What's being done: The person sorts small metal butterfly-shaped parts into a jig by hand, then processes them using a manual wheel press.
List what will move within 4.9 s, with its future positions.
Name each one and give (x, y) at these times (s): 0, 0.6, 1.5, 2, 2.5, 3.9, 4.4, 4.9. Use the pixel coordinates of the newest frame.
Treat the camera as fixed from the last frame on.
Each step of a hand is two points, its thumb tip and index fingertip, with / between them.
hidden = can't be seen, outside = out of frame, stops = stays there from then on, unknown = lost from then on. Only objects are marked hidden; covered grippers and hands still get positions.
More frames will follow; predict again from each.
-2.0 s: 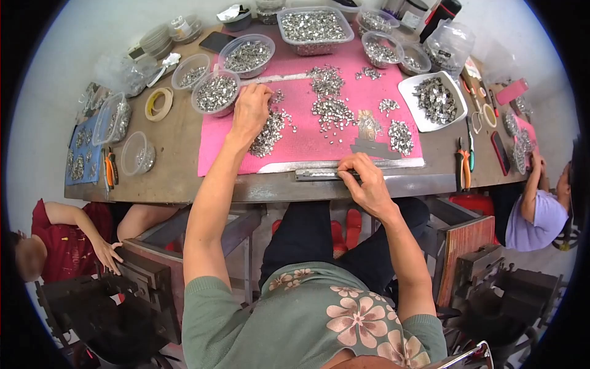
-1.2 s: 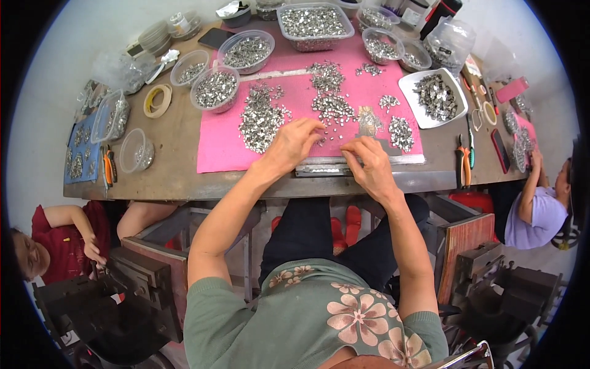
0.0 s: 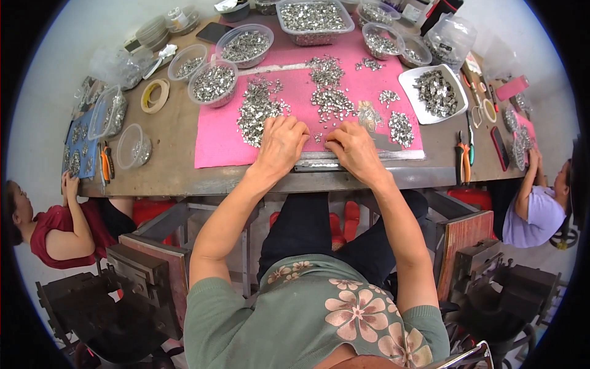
left hand: (307, 137)/(305, 134) (333, 164)/(331, 160) (315, 156)/(317, 148) (313, 147)/(323, 141) (308, 141)/(320, 129) (297, 127)/(304, 123) (301, 142)/(299, 138) (283, 109)/(281, 106)
right hand: (331, 141)/(331, 137) (343, 143)/(343, 139) (345, 165)/(347, 160) (351, 156)/(348, 151) (323, 145)/(325, 142) (377, 150)/(376, 145) stops

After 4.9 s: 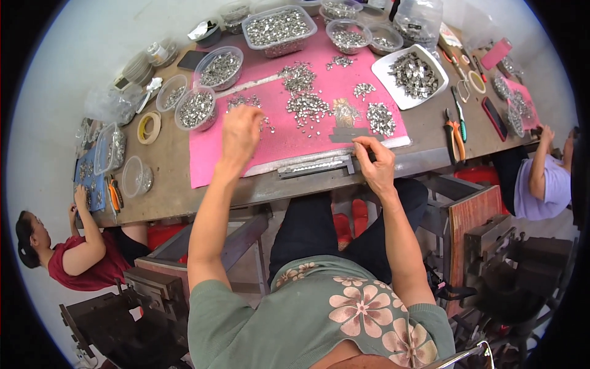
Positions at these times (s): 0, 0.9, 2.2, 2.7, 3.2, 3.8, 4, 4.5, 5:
dark metal jig bar: (316, 167) (386, 169) (485, 244) (487, 243) (489, 242) (482, 239) (484, 251) (460, 217) (335, 167)
large iron press handwheel: (510, 312) (510, 312) (520, 341) (518, 342) (520, 340) (522, 339) (519, 341) (511, 316) (511, 316)
left hand: (264, 122)/(262, 119) (355, 162)/(360, 148) (470, 265)/(492, 233) unknown
right hand: (357, 143)/(357, 138) (411, 201)/(425, 178) (480, 365)/outside unknown

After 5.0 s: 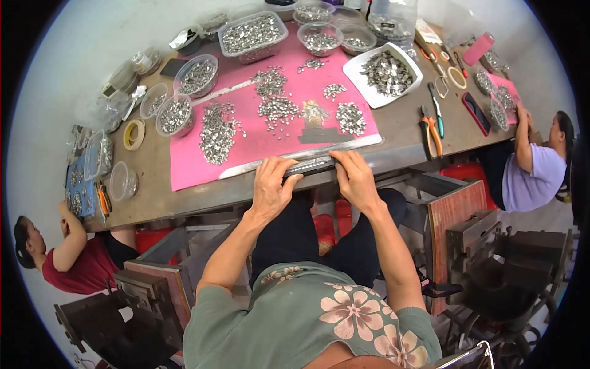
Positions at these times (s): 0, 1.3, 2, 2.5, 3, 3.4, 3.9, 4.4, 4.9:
dark metal jig bar: (307, 167) (284, 165) (286, 161) (290, 159) (288, 157) (288, 159) (307, 156) stops
left hand: (299, 177)/(295, 162) (279, 182)/(268, 164) (288, 177)/(271, 147) (288, 176)/(280, 153) (288, 175)/(281, 153) (288, 176)/(279, 154) (310, 158)/(314, 131) (322, 138)/(329, 126) (335, 134)/(335, 129)
right hand: (339, 168)/(332, 153) (319, 167)/(326, 149) (383, 86)/(384, 77) (338, 102)/(338, 100) (320, 147)/(324, 144) (320, 159)/(320, 154) (354, 141)/(351, 130) (352, 143)/(351, 137) (346, 143)/(347, 138)

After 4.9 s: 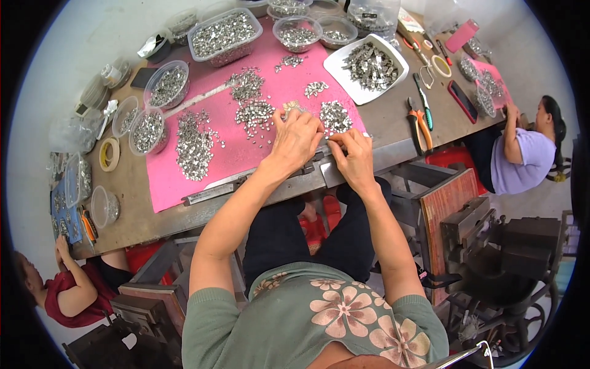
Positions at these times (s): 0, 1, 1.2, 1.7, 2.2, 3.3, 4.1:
dark metal jig bar: (306, 168) (306, 168) (306, 168) (306, 168) (264, 176) (249, 181) (230, 189)
left hand: (319, 135)/(318, 130) (290, 166)/(287, 160) (290, 163)/(287, 157) (270, 166)/(267, 162) (267, 174)/(264, 169) (249, 169)/(241, 152) (246, 164)/(243, 163)
right hand: (331, 144)/(332, 139) (319, 149)/(318, 143) (330, 137)/(326, 133) (324, 142)/(324, 139) (295, 164)/(295, 161) (298, 159)/(296, 153) (267, 162)/(267, 158)

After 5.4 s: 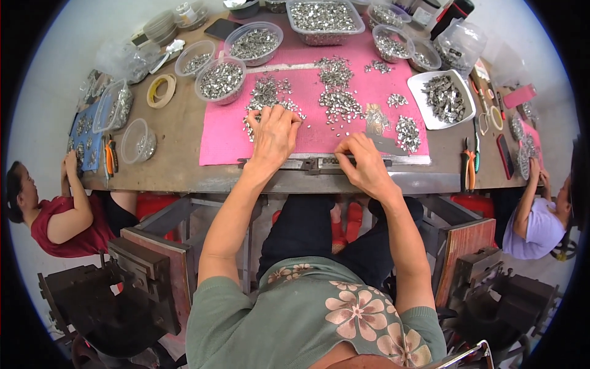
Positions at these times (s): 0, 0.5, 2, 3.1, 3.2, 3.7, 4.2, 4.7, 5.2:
left hand: (297, 123)/(297, 121) (301, 131)/(299, 128) (333, 164)/(334, 159) (286, 131)/(285, 126) (285, 131)/(284, 127) (290, 131)/(286, 129) (287, 131)/(286, 128) (286, 134)/(285, 130) (290, 135)/(292, 132)
right hand: (340, 154)/(342, 152) (330, 148)/(331, 144) (339, 140)/(343, 138) (305, 125)/(308, 121) (307, 124)/(310, 121) (350, 161)/(353, 159) (339, 145)/(339, 141) (313, 116)/(310, 111) (323, 122)/(326, 118)

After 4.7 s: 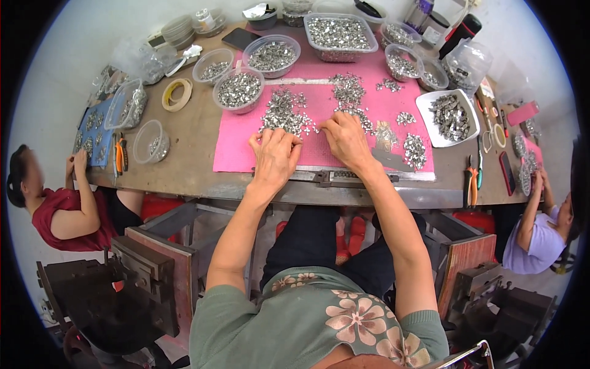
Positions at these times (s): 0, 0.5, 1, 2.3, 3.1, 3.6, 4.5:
dark metal jig bar: (344, 178) (344, 178) (344, 178) (344, 178) (369, 181) (355, 178) (355, 178)
left hand: (299, 146)/(298, 142) (303, 147)/(304, 144) (353, 178)/(354, 174) (304, 134)/(303, 130) (358, 179)/(360, 173) (344, 142)/(344, 122) (338, 153)/(336, 148)
right hand: (326, 130)/(323, 126) (335, 136)/(338, 133) (364, 180)/(368, 176) (333, 133)/(337, 132) (379, 172)/(383, 171) (373, 161)/(373, 150) (363, 157)/(365, 154)

